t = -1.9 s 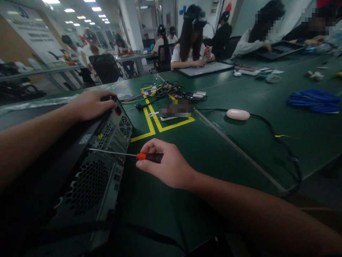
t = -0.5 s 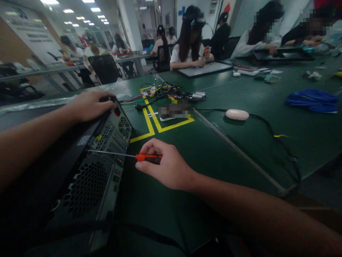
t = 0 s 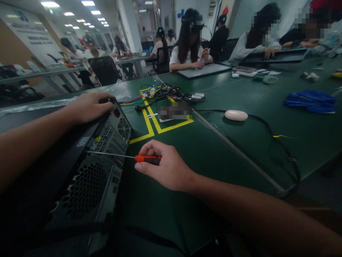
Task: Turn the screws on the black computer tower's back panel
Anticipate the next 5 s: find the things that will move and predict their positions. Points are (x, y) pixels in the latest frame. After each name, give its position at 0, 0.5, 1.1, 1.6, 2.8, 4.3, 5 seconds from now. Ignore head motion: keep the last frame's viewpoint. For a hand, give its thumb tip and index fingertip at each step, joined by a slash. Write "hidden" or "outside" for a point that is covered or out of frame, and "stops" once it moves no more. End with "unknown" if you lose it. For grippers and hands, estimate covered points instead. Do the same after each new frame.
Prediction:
right hand: (135, 167)/(140, 159) (135, 163)/(138, 162) (134, 169)/(140, 161) (135, 168)/(139, 159) (136, 170)/(141, 161) (136, 159)/(136, 166) (136, 169)/(141, 161)

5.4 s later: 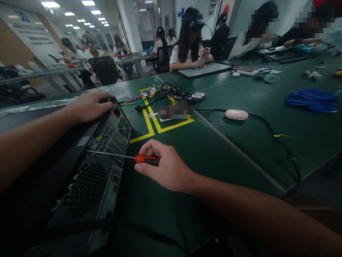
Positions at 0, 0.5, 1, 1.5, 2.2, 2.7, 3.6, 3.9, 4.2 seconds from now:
right hand: (135, 168)/(140, 160) (134, 168)/(139, 159) (134, 163)/(136, 161) (135, 170)/(140, 160) (135, 169)/(140, 161) (135, 168)/(140, 160) (136, 160)/(136, 165) (133, 170)/(140, 159) (136, 170)/(140, 161)

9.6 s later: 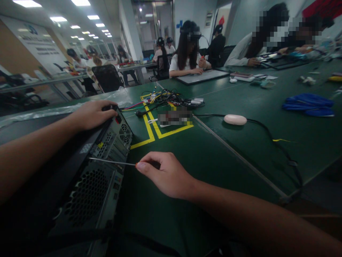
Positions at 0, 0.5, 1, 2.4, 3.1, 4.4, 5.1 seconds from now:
right hand: (136, 165)/(138, 170) (135, 174)/(140, 167) (134, 174)/(140, 167) (136, 176)/(141, 168) (135, 174)/(140, 166) (134, 177)/(141, 166) (136, 175)/(141, 167)

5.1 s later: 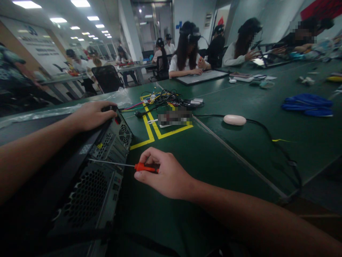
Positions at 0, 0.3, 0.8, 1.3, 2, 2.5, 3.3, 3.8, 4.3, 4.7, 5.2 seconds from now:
right hand: (135, 176)/(141, 168) (135, 176)/(140, 168) (135, 175)/(140, 168) (135, 168)/(137, 167) (136, 175)/(140, 167) stops

